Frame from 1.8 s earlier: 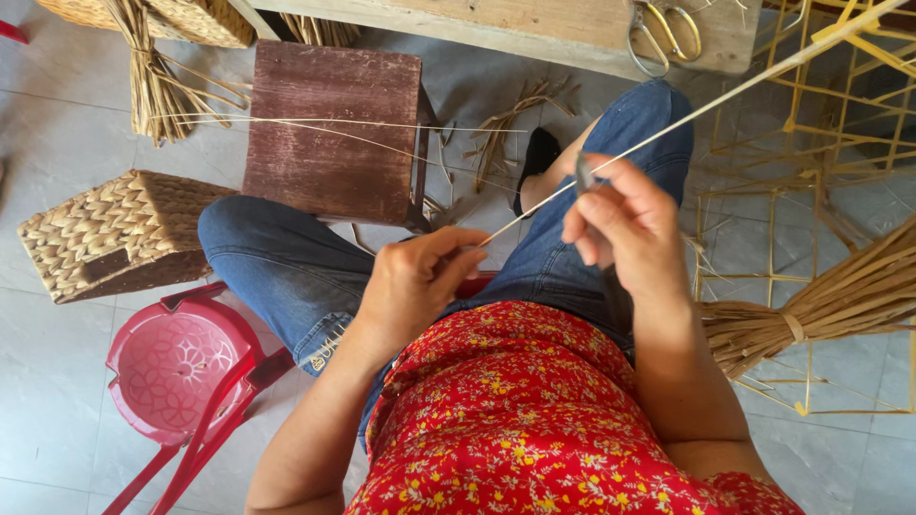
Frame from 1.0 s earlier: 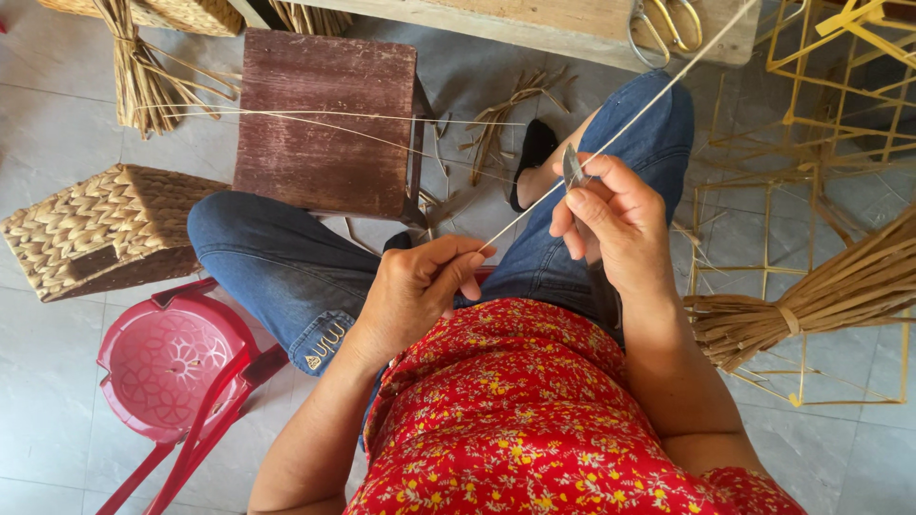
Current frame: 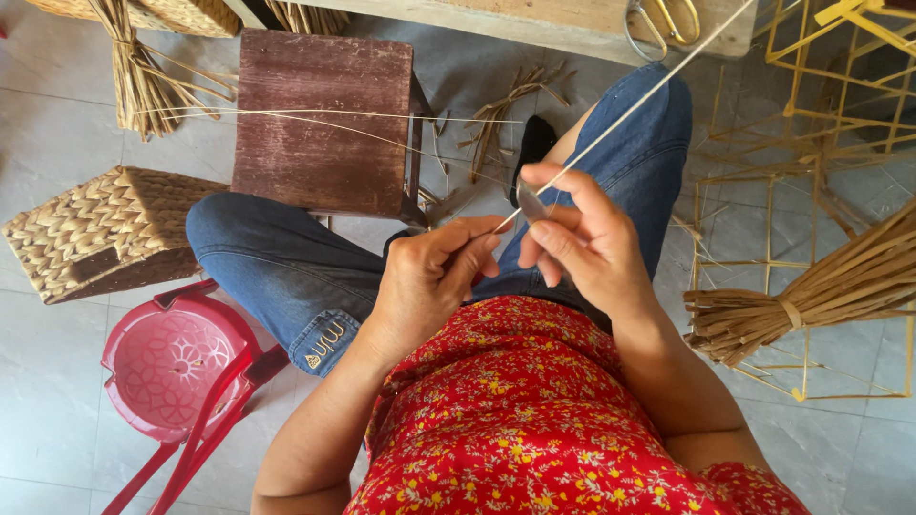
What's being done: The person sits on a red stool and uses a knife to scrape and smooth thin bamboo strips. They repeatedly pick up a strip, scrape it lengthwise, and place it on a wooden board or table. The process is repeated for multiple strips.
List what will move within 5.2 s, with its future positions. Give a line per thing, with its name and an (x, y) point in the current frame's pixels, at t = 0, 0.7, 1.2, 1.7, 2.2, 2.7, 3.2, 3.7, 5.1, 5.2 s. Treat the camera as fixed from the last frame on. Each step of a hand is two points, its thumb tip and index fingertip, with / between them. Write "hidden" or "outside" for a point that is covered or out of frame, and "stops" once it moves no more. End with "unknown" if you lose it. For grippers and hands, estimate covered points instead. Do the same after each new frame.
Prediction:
knife with dark handle: (551, 243) (584, 208) (744, 213) (646, 197) (533, 221) (500, 233) (497, 247) (631, 210) (435, 193) (442, 193)
thin bamboo strip: (587, 154) (594, 148) (546, 149) (628, 143) (563, 136) (540, 147) (558, 138) (588, 169) (294, 110) (299, 106)
left hand: (492, 242)/(502, 221) (482, 244)/(491, 230) (444, 253)/(454, 237) (462, 261)/(473, 248) (464, 245)/(481, 229) (459, 246)/(474, 244) (461, 258)/(474, 253) (400, 294)/(416, 280) (355, 140)/(346, 94) (351, 133)/(347, 90)
right hand: (538, 226)/(530, 177) (578, 199)/(584, 157) (763, 135)/(777, 116) (645, 144)/(640, 110) (519, 209)/(505, 178) (493, 233)/(480, 206) (491, 250)/(473, 213) (649, 152)/(628, 114) (414, 128)/(404, 130) (417, 141)/(406, 147)

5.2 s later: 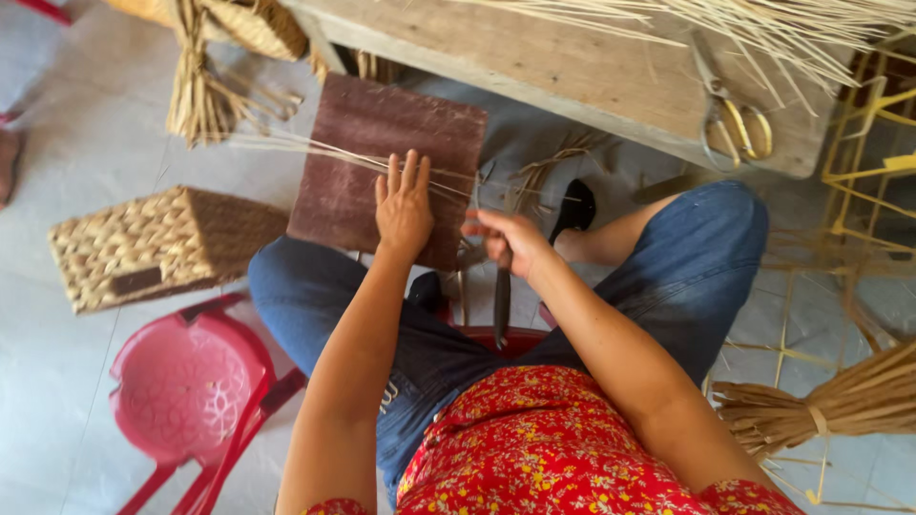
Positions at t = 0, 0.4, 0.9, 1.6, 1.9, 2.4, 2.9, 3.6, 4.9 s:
knife with dark handle: (498, 265) (595, 218) outside (653, 37) (660, 28) outside (666, 99) (642, 317) (738, 291)
thin bamboo strip: hidden hidden hidden hidden hidden hidden outside (531, 225) (643, 275)
left hand: (419, 194)/(424, 155) (431, 192)/(430, 161) (449, 188)/(444, 162) (453, 175)/(447, 154) (453, 175)/(447, 153) (453, 177)/(448, 155) (457, 151)/(463, 128) (486, 281)/(497, 264) (448, 365)/(461, 353)
right hand: (484, 214)/(470, 214) (586, 166)/(572, 162) outside outside outside outside (690, 7)/(691, 16) (616, 286)/(605, 265) (744, 259)/(737, 228)

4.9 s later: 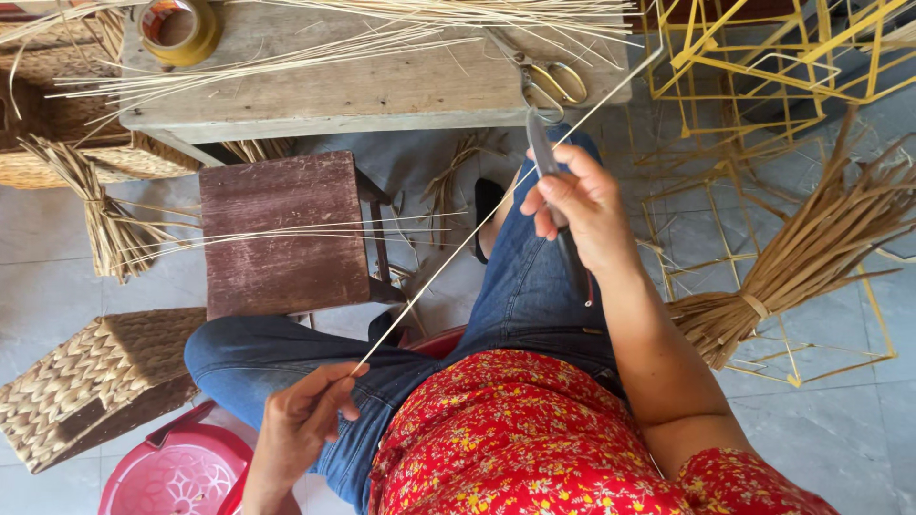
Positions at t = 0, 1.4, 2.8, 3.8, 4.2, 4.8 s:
knife with dark handle: (560, 207) (472, 271) (474, 283) (476, 269) (540, 222) (500, 260)
thin bamboo strip: (479, 229) (445, 249) (422, 235) (460, 232) (423, 297) (419, 273)
left hand: (349, 382)/(362, 367) (399, 327)/(407, 313) (376, 250)/(382, 236) (406, 314)/(409, 301) (391, 342)/(397, 326) (397, 315)/(401, 302)
right hand: (546, 178)/(534, 154) (461, 263)/(444, 239) (457, 261)/(441, 215) (463, 259)/(450, 231) (530, 201)/(522, 173) (503, 262)/(482, 225)

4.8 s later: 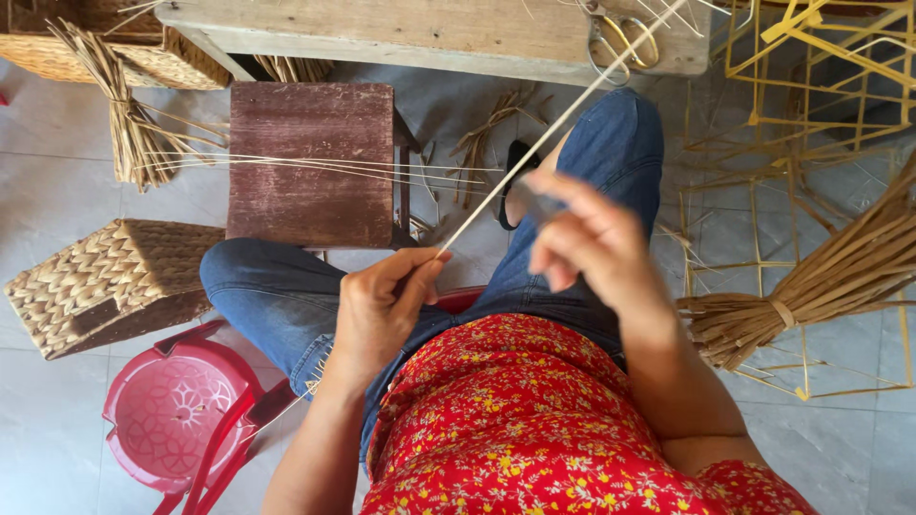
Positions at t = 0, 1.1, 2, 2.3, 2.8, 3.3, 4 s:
knife with dark handle: (551, 226) (496, 253) (592, 207) (488, 261) (490, 247) (548, 226) (488, 260)
thin bamboo strip: (465, 226) (496, 220) (481, 211) (495, 221) (488, 217) (486, 226) (512, 216)
left hand: (436, 265)/(441, 253) (455, 269)/(465, 253) (429, 279)/(439, 264) (450, 271)/(455, 254) (437, 278)/(446, 265) (439, 284)/(447, 270) (451, 276)/(458, 261)
right hand: (556, 228)/(538, 187) (496, 254)/(476, 216) (583, 186)/(576, 142) (488, 263)/(467, 227) (488, 246)/(469, 223) (536, 203)/(521, 184) (491, 263)/(469, 232)

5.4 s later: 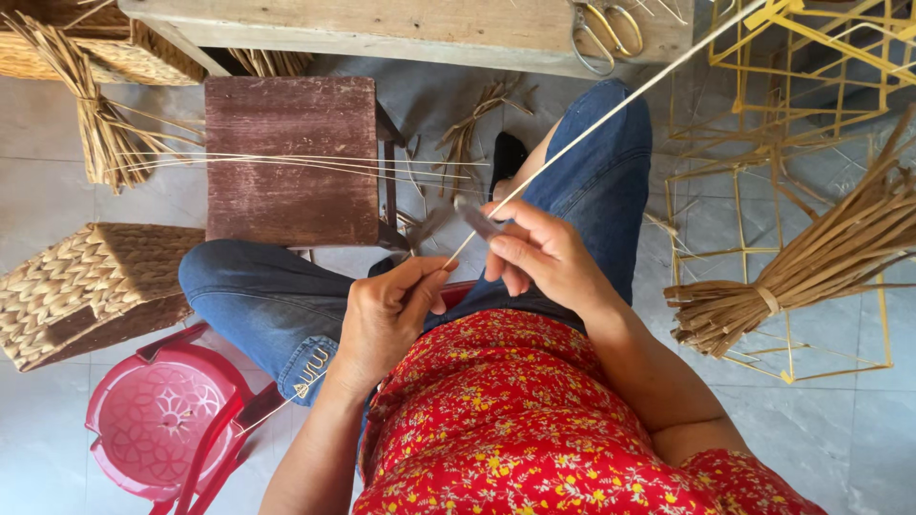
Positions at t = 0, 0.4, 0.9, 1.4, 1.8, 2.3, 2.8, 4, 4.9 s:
knife with dark handle: (501, 243) (577, 205) (595, 198) (566, 207) (657, 194) (492, 238) (640, 188) (543, 192) (383, 152)
thin bamboo strip: (494, 212) (496, 217) (471, 214) (495, 214) (478, 230) (483, 199) (424, 250) (388, 180) (300, 161)
left hand: (443, 275)/(450, 262) (423, 289)/(429, 276) (414, 277)/(422, 261) (420, 287)/(428, 275) (398, 290)/(407, 280) (419, 270)/(425, 262) (379, 278)/(385, 265) (329, 188)/(333, 174) (313, 180)/(301, 158)
right hand: (499, 241)/(483, 213) (566, 180)/(554, 161) (590, 191)/(585, 138) (555, 182)/(543, 160) (657, 148)/(655, 112) (484, 232)/(470, 208) (640, 156)/(635, 130) (523, 205)/(522, 163) (373, 158)/(385, 154)

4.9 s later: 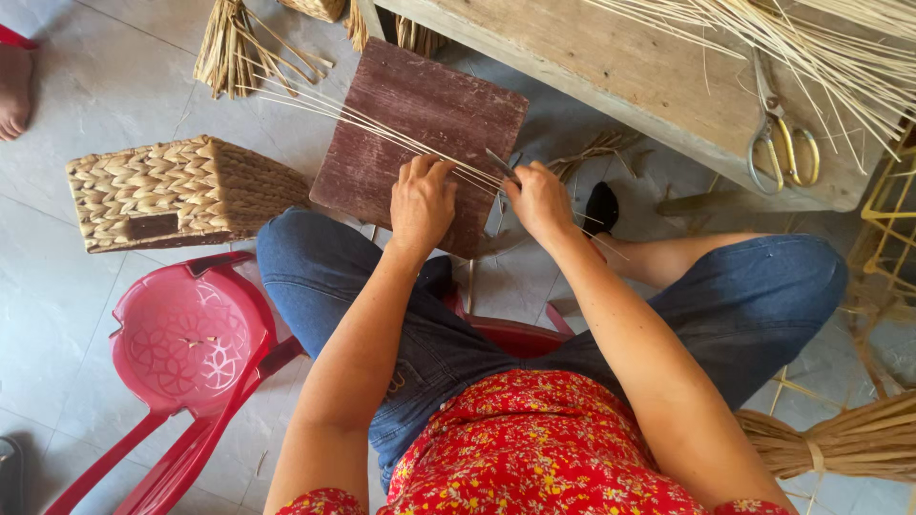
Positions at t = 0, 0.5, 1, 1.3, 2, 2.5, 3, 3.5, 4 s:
knife with dark handle: (518, 182) (537, 155) outside outside (733, 0) (705, 63) (665, 152) (678, 274) (621, 362)
thin bamboo strip: (437, 157) (412, 133) (416, 143) stops
thin bamboo strip: hidden hidden hidden hidden outside (582, 40) (489, 172) (561, 232) (617, 252)
left hand: (452, 186)/(451, 162) (463, 192)/(469, 147) (471, 180)/(473, 146) (468, 189)/(469, 149) (457, 188)/(465, 148) (456, 184)/(458, 150) (528, 217)/(554, 194) (523, 256)/(531, 243) (538, 308)/(552, 301)
right hand: (506, 184)/(518, 184) (526, 156)/(539, 158) outside outside outside outside (631, 136)/(633, 120) (634, 262)/(635, 236) (647, 330)/(605, 289)

